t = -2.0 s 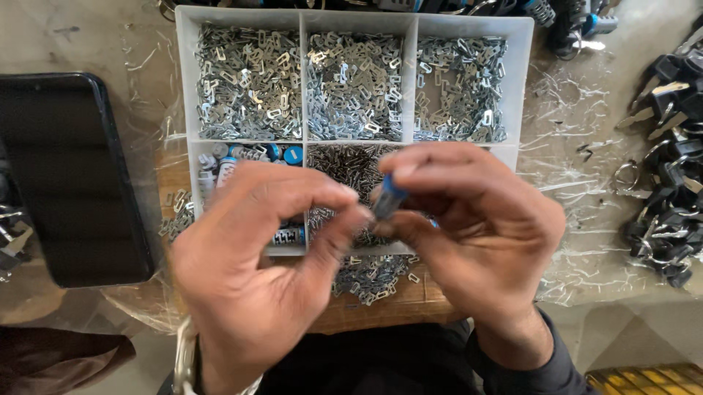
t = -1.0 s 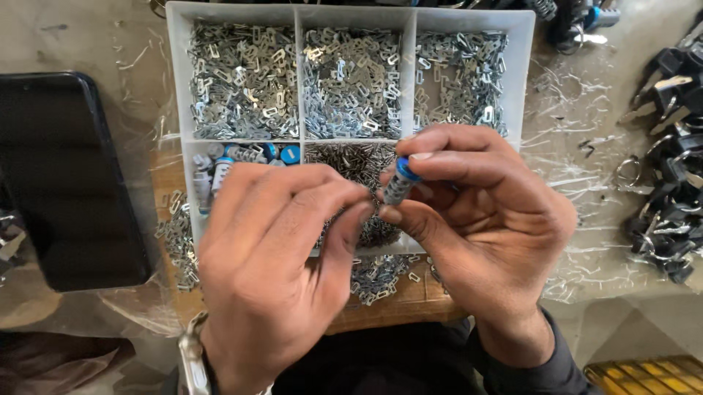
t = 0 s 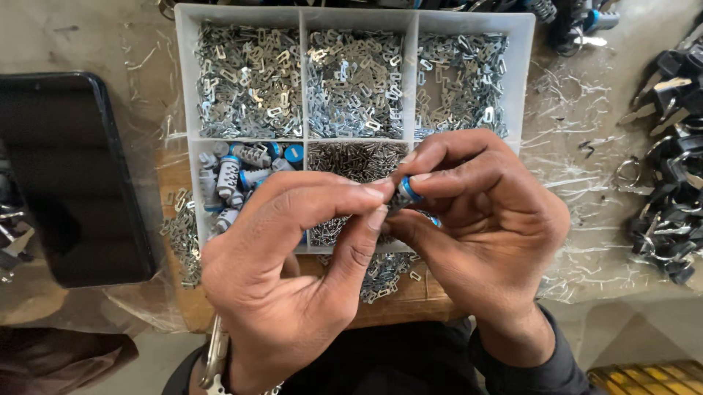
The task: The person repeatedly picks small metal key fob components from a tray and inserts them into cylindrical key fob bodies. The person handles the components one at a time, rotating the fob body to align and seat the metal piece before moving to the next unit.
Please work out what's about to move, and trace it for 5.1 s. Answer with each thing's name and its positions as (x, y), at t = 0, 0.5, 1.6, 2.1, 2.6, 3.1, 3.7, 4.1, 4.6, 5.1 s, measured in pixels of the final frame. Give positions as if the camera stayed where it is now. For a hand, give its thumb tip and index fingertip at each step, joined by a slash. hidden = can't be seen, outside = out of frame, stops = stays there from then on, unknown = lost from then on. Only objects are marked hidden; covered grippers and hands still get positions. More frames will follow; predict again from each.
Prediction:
grey lock cylinder with blue cap: (403, 194) (374, 245) outside (581, 306) (598, 320) outside outside (397, 391) outside outside
black-headed keys on a ring: hidden hidden outside (536, 322) (522, 297) stops
left hand: (367, 209)/(357, 194) (371, 247)/(359, 203) outside (481, 348)/(498, 328) (398, 339)/(403, 304) (299, 362)/(312, 341) (310, 358)/(323, 351) (387, 391)/(375, 390) outside (313, 340)/(320, 331)
right hand: (392, 205)/(422, 183) (377, 253)/(396, 230) outside/(510, 384) (562, 334)/(604, 309) (573, 347)/(622, 316) outside/(432, 386) outside/(405, 384) outside/(401, 373) outside/(353, 393) outside/(404, 392)

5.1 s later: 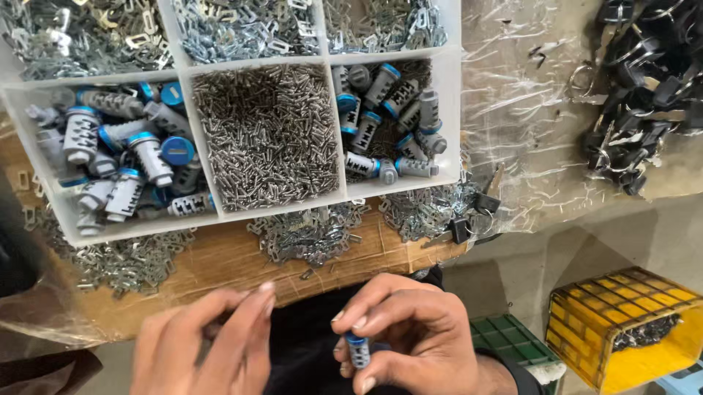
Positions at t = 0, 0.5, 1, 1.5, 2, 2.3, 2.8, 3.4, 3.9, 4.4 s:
grey lock cylinder with blue cap: (358, 350) (339, 339) (336, 356) (340, 368) (349, 351) (352, 327) (340, 384) (359, 327) (330, 377) (327, 343)
left hand: (265, 298)/(267, 285) (244, 282)/(194, 230) (260, 286)/(199, 228) (262, 283)/(214, 237) (272, 290)/(235, 232) (243, 326)/(240, 321) (341, 376)/(322, 357) (335, 358)/(332, 338) (328, 379)/(316, 353) (226, 311)/(217, 289)
right hand: (361, 375)/(364, 329) (338, 360)/(340, 312) (339, 369)/(338, 333) (341, 369)/(346, 345) (353, 368)/(356, 330) (351, 350)/(357, 300) outside/(340, 372) (363, 349)/(365, 302) (340, 375)/(329, 351) (332, 371)/(326, 317)

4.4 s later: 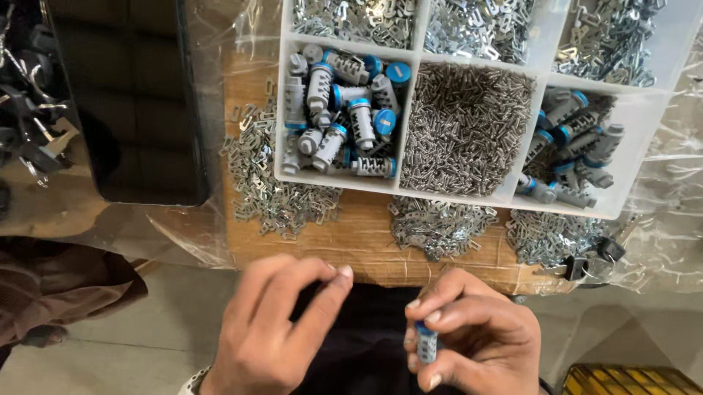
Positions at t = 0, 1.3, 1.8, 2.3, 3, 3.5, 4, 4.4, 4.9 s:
grey lock cylinder with blue cap: (426, 342) (386, 368) (431, 354) (453, 347) (442, 388) (528, 370) (476, 348) (426, 381) (446, 338)
left hand: (339, 283)/(345, 261) (382, 367)/(355, 343) (320, 294)/(344, 276) (296, 295)/(268, 269) (453, 390)/(449, 359) (474, 306)/(486, 268) (480, 378)/(508, 364) (446, 352)/(455, 333) (305, 260)/(301, 258)
right hand: (426, 370)/(430, 317) (393, 391)/(384, 352) (434, 380)/(434, 332) (451, 373)/(458, 316) outside/(449, 376) outside/(535, 352) (475, 373)/(486, 330) (438, 385)/(438, 359) (444, 363)/(454, 314)

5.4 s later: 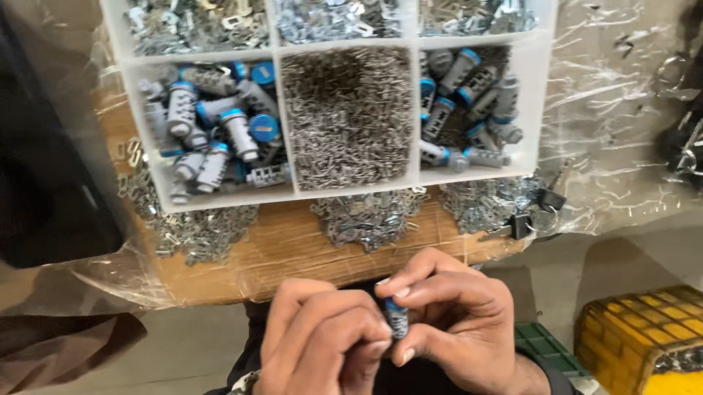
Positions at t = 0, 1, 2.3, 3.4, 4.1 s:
grey lock cylinder with blue cap: (397, 318) (453, 338) (389, 310) hidden hidden
black-headed keys on a ring: (538, 214) (538, 214) (313, 340) hidden hidden
grey lock cylinder with blue cap: hidden hidden hidden (447, 42) (416, 112)
left hand: (392, 325)/(370, 325) (457, 343)/(469, 350) (344, 318)/(311, 316) (327, 121)/(338, 85) (382, 90)/(350, 89)
right hand: (398, 345)/(401, 300) (473, 363)/(456, 319) (396, 315)/(383, 303) (468, 69)/(460, 31) (404, 144)/(428, 85)

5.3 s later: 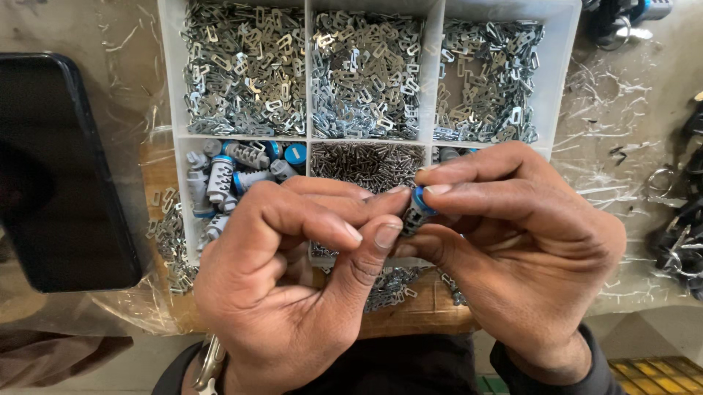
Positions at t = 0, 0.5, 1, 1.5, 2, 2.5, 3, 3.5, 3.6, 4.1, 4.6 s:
grey lock cylinder with blue cap: (417, 210) (418, 216) (419, 214) (422, 185) (412, 203) (399, 211) (412, 199) (397, 220) stops
left hand: (386, 209)/(352, 223) (390, 215)/(344, 229) (401, 223)/(359, 260) (368, 199)/(359, 183) (380, 227)/(366, 212) (380, 227)/(352, 211) (370, 210)/(341, 194) (375, 230)/(352, 225) (374, 233)/(352, 228) (376, 236)/(352, 235) (369, 248)/(344, 236)
right hand: (415, 225)/(439, 197) (410, 233)/(437, 207) (402, 227)/(428, 206) (419, 212)/(446, 159) (415, 219)/(435, 183) (405, 232)/(412, 209) (412, 222)/(425, 189) (393, 241)/(409, 207) (392, 240)/(408, 207) (391, 246)/(407, 213) (392, 247)/(407, 221)

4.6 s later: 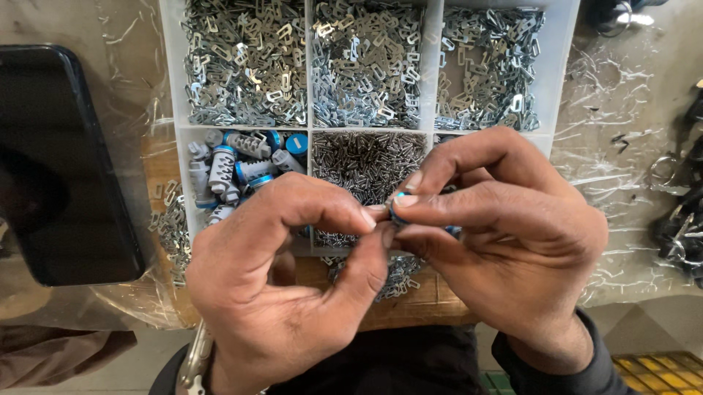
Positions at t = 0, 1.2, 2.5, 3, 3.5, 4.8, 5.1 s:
grey lock cylinder with blue cap: (399, 210) (422, 182) (539, 377) (497, 386) (478, 359) outside (578, 294)
black-headed keys on a ring: hidden hidden hidden hidden (100, 379) (646, 346) (559, 297)
left hand: (373, 234)/(349, 222) (375, 200)/(358, 184) outside/(691, 121) (691, 221)/(656, 216) (182, 389)/(206, 357) (577, 373)/(596, 349) (517, 333)/(534, 305)
right hand: (396, 233)/(410, 206) (421, 200)/(449, 154) outside/(558, 372) outside/(512, 384) (466, 385)/(497, 355) outside (560, 317)/(597, 292)

